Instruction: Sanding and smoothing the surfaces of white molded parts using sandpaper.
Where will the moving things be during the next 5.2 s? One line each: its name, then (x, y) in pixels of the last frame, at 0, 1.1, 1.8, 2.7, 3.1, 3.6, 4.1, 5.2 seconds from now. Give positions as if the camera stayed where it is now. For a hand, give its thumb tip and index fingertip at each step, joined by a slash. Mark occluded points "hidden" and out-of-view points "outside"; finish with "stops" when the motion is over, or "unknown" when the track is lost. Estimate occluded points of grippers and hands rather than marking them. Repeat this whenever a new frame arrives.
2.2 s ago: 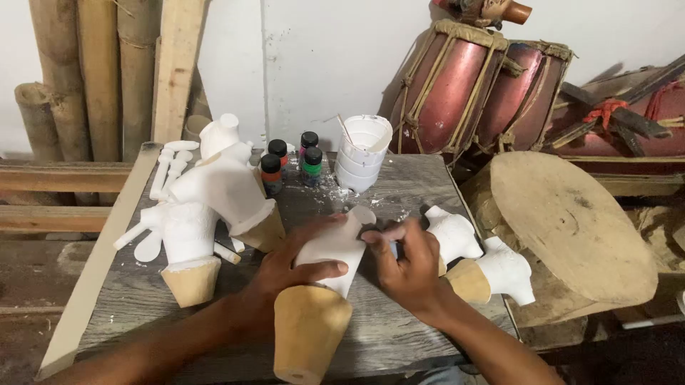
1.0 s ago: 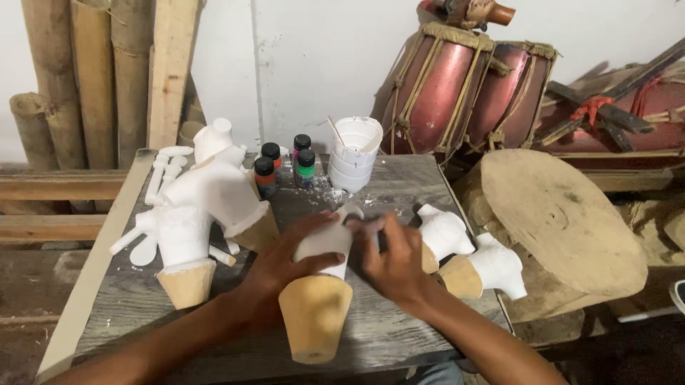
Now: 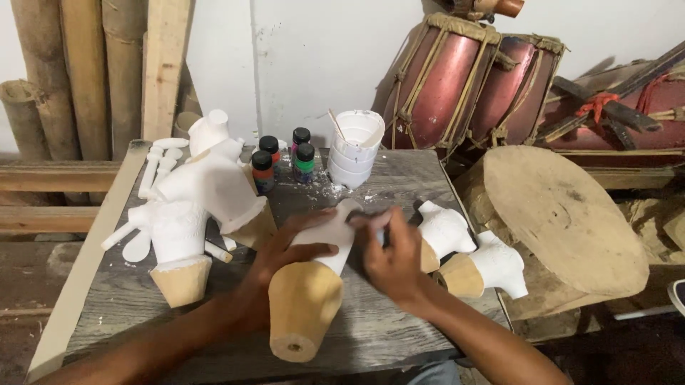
white puppet torso with wooden base: (314, 274) (324, 280) (315, 290) (314, 278) (313, 274) (313, 273) (316, 274) (313, 281)
small gray sandpaper piece: (369, 227) (371, 229) (374, 239) (360, 229) (366, 223) (355, 228) (370, 224) (375, 232)
left hand: (326, 287)/(336, 252) (337, 274)/(341, 239) (340, 272)/(330, 217) (332, 258)/(331, 213) (331, 260)/(331, 207) (330, 264)/(330, 209) (331, 262)/(338, 212) (335, 272)/(334, 218)
right hand: (371, 221)/(369, 236) (356, 224)/(374, 236) (362, 232)/(370, 241) (350, 225)/(364, 237) (358, 221)/(366, 226) (351, 229)/(356, 227) (365, 222)/(373, 223) (368, 232)/(370, 231)

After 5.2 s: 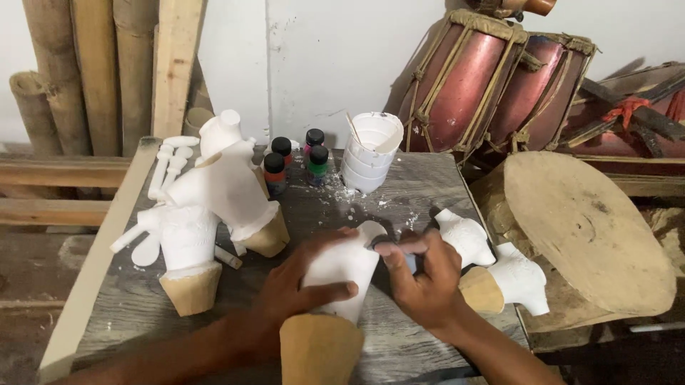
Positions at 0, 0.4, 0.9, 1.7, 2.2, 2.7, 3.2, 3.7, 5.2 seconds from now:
small gray sandpaper piece: (396, 252) (375, 262) (378, 260) (379, 258) (378, 248) (375, 253) (374, 248) (376, 249) (383, 241)
left hand: (353, 294)/(352, 235) (348, 291)/(349, 233) (350, 294)/(349, 233) (340, 297)/(359, 274) (342, 289)/(359, 267) (351, 282)/(351, 227) (350, 275)/(350, 225) (345, 282)/(347, 229) (352, 272)/(352, 222)
right hand: (389, 253)/(391, 251) (365, 263)/(377, 262) (375, 263)/(371, 257) (370, 256)/(372, 253) (373, 248)/(373, 245) (365, 254)/(377, 250) (365, 249)/(378, 246) (363, 247)/(382, 248) (376, 235)/(387, 240)

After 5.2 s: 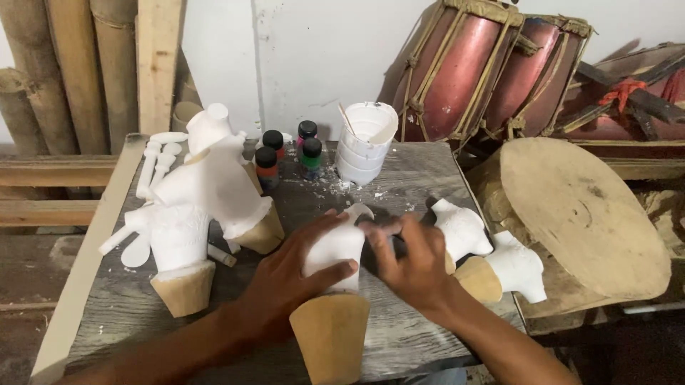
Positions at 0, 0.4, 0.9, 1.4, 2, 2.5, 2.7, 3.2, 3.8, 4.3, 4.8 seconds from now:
white puppet torso with wooden base: (333, 289) (341, 290) (337, 282) (328, 286) (327, 288) (332, 289) (333, 290) (331, 293) (332, 288) (335, 294) (352, 284)
small gray sandpaper piece: (381, 234) (380, 236) (384, 226) (390, 231) (373, 227) (380, 232) (384, 224) (401, 219) (390, 229) (393, 237) (413, 216)
left hand: (350, 267)/(348, 215) (356, 282)/(360, 264) (349, 276)/(340, 211) (338, 294)/(352, 265) (347, 268)/(346, 225) (350, 277)/(347, 223) (352, 276)/(350, 223) (350, 279)/(347, 226) (349, 270)/(346, 218) (353, 290)/(347, 228) (332, 261)/(316, 202)
right hand: (373, 228)/(384, 233) (367, 235)/(383, 239) (377, 224)/(382, 223) (376, 225)/(391, 235) (375, 230)/(391, 240) (376, 234)/(384, 232) (379, 226)/(393, 229) (389, 211)/(394, 224) (365, 228)/(365, 202) (362, 232)/(366, 216) (400, 228)/(394, 200)

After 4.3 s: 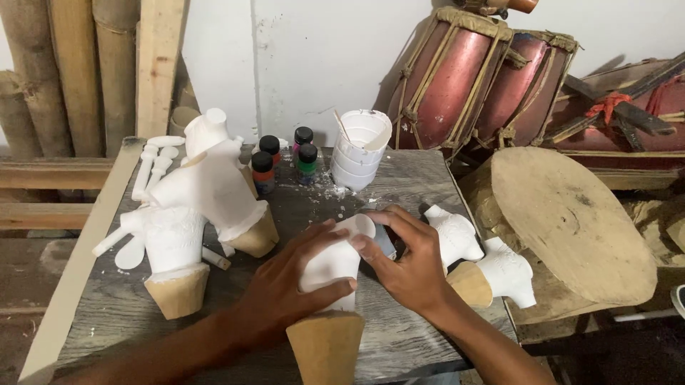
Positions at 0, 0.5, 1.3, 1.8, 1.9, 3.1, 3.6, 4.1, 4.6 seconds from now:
white puppet torso with wooden base: (327, 296) (344, 286) (338, 280) (318, 266) (317, 268) (320, 279) (318, 273) (320, 282) (322, 288)
small gray sandpaper piece: (384, 241) (404, 220) (388, 222) (384, 229) (365, 254) (342, 253) (355, 239) (347, 251) (348, 256)
left hand: (345, 293)/(340, 232) (325, 265)/(310, 206) (342, 303)/(303, 195) (321, 271)/(290, 198) (315, 262)/(290, 200) (327, 285)/(299, 216) (326, 284)/(293, 213) (323, 286)/(300, 215) (325, 282)/(311, 224)
right hand: (355, 236)/(358, 220) (391, 231)/(385, 205) (378, 244)/(379, 211) (385, 241)/(395, 224) (369, 253)/(371, 251) (343, 248)/(339, 248) (358, 239)/(357, 247) (353, 262)/(340, 256) (348, 260)/(354, 254)

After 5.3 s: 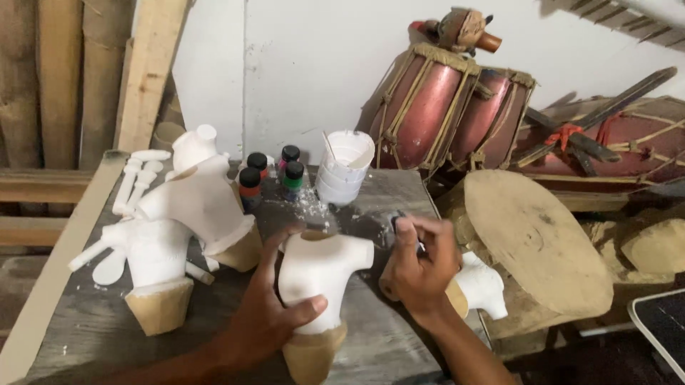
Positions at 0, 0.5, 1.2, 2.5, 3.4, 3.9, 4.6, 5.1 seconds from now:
white puppet torso with wooden base: (317, 298) (310, 254) (332, 289) (329, 309) (316, 289) stops
small gray sandpaper piece: (397, 227) (376, 249) (375, 248) hidden (335, 256) (355, 239) (347, 253) (344, 253)
left hand: (322, 300)/(303, 229) (330, 300)/(261, 205) (316, 275)/(303, 217) (320, 290)/(346, 283) (315, 270)/(303, 253) (323, 283)/(311, 255) (322, 284)/(306, 256) (321, 284)/(303, 254)
right hand: (403, 227)/(409, 223) (350, 252)/(348, 219) (365, 214)/(347, 221) (355, 227)/(330, 238) (347, 261)/(347, 267) (364, 246)/(372, 246) (355, 255)/(362, 277) (343, 255)/(352, 263)

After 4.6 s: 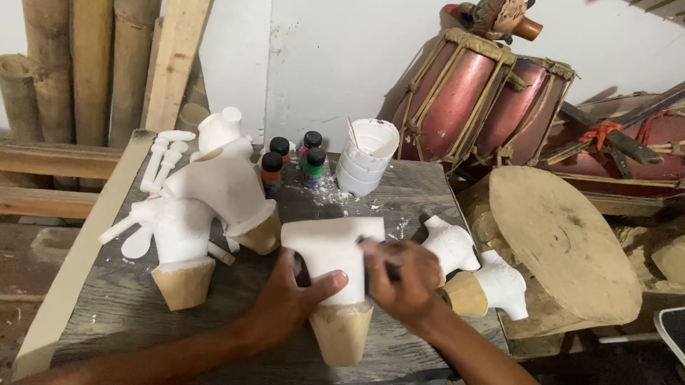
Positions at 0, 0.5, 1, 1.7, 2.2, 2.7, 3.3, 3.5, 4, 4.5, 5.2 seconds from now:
white puppet torso with wooden base: (336, 281) (335, 279) (334, 278) (332, 273) (332, 274) (333, 271) (334, 274) (335, 274) (335, 274) (331, 267) (333, 267)
small gray sandpaper piece: (368, 246) (365, 246) (363, 243) (374, 228) (376, 231) (386, 219) (369, 245) (376, 238) (377, 237) (409, 197) (397, 224)
left hand: (341, 276)/(325, 246) (340, 276)/(322, 244) (340, 272)/(321, 239) (335, 265)/(320, 242) (332, 262)/(317, 239) (334, 260)/(324, 235) (337, 266)/(326, 230) (338, 267)/(322, 237) (340, 268)/(330, 239) (327, 254)/(327, 231) (335, 260)/(329, 229)
right hand: (376, 249)/(382, 271) (364, 248)/(373, 256) (361, 245)/(370, 248) (378, 233)/(386, 235) (381, 239)/(389, 235) (392, 225)/(402, 223) (373, 250)/(379, 250) (378, 241)/(386, 254) (387, 242)/(390, 256) (411, 216)/(394, 202) (377, 229)/(379, 206)

